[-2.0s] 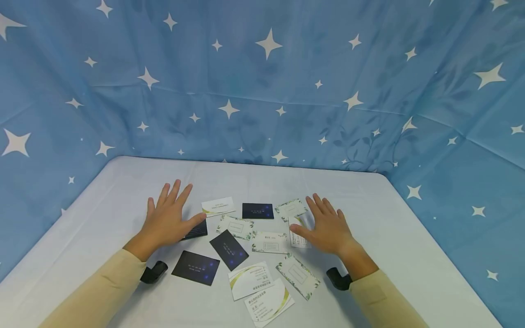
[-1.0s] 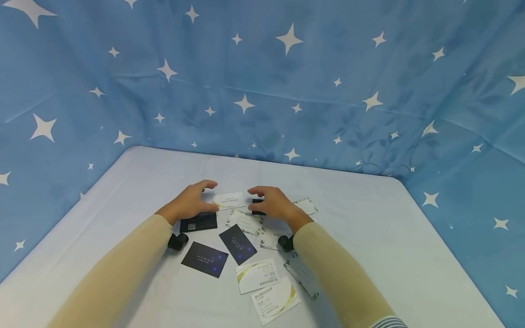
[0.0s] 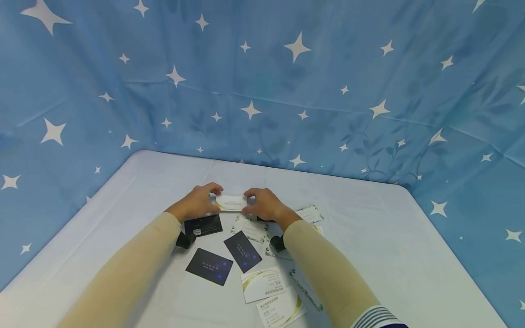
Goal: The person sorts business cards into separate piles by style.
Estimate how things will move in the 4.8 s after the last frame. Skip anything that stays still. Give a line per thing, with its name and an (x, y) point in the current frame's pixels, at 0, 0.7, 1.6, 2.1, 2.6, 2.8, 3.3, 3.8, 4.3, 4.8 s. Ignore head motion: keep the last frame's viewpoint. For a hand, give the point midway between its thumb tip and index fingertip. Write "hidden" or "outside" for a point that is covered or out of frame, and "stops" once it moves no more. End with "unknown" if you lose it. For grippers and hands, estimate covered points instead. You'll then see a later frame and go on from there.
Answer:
white business card with yellow curve: (231, 203) (220, 189) stops
left hand: (225, 199) (212, 186) (210, 183) (210, 182) (235, 185) (248, 192) (268, 213) (266, 214) (279, 220) (290, 242)
right hand: (246, 202) (234, 190) (233, 189) (235, 187) (262, 194) (278, 202) (284, 216) (285, 216) (304, 219) (303, 236)

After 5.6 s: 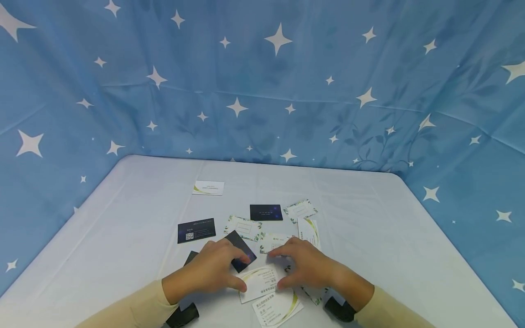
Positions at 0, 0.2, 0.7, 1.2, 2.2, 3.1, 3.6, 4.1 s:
white business card with yellow curve: (258, 283) (258, 283) (258, 284) (258, 285) (235, 223) (210, 187) stops
left hand: (253, 278) (249, 288) (247, 294) (249, 294) (225, 223) (203, 185) stops
right hand: (274, 272) (274, 279) (275, 280) (277, 280) (254, 225) (226, 187) stops

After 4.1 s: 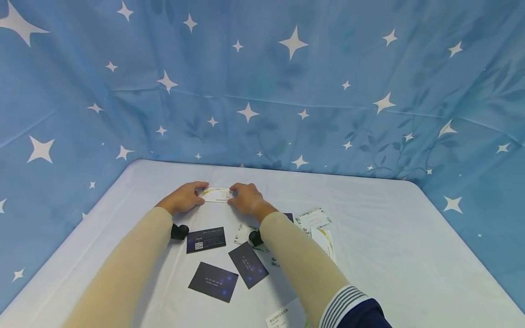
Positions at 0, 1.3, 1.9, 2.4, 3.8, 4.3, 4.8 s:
white business card with yellow curve: (286, 317) (286, 317) (291, 319) (288, 318) (250, 234) (229, 200) (220, 196)
left hand: (209, 193) (249, 226) (278, 293) (279, 303) (243, 234) (224, 198) (216, 193)
right hand: (232, 195) (283, 236) (299, 314) (298, 314) (267, 236) (243, 200) (235, 195)

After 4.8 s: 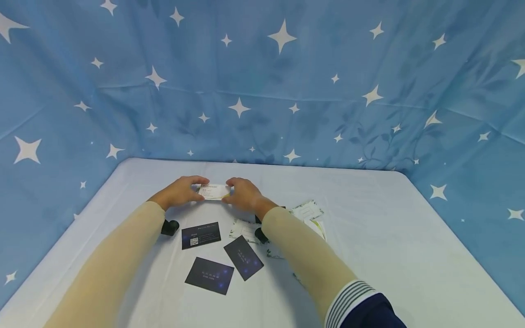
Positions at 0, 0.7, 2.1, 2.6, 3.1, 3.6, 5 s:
left hand: (210, 189) (204, 189) (205, 189) (205, 189) (224, 182) (275, 206) (302, 237)
right hand: (228, 191) (223, 188) (226, 189) (225, 189) (239, 186) (308, 212) (318, 231)

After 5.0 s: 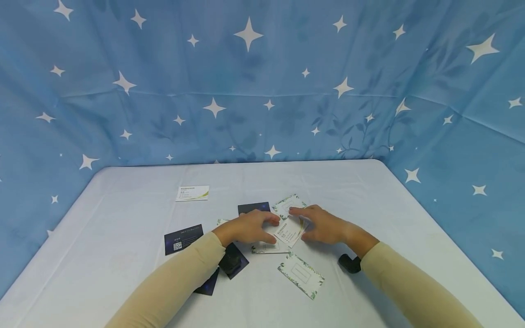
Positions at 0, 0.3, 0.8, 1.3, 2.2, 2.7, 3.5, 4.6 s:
white business card with yellow curve: (291, 230) (289, 229) (289, 231) (285, 220) (233, 192) (227, 194) (206, 191) (190, 193)
left hand: (283, 231) (283, 232) (285, 232) (278, 222) (226, 193) (222, 193) (200, 191) (182, 193)
right hand: (300, 224) (300, 226) (300, 228) (296, 218) (246, 190) (241, 191) (220, 190) (205, 191)

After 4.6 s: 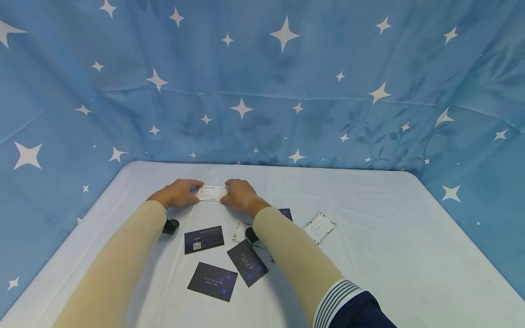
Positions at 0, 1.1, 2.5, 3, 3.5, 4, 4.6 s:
white business card with green leaf border: (254, 235) (254, 235) (254, 235) (256, 241) (256, 235) (254, 216) (250, 200)
left hand: (204, 192) (205, 193) (243, 229) (244, 234) (244, 228) (244, 212) (242, 197)
right hand: (226, 191) (230, 191) (268, 231) (269, 240) (270, 233) (268, 213) (264, 197)

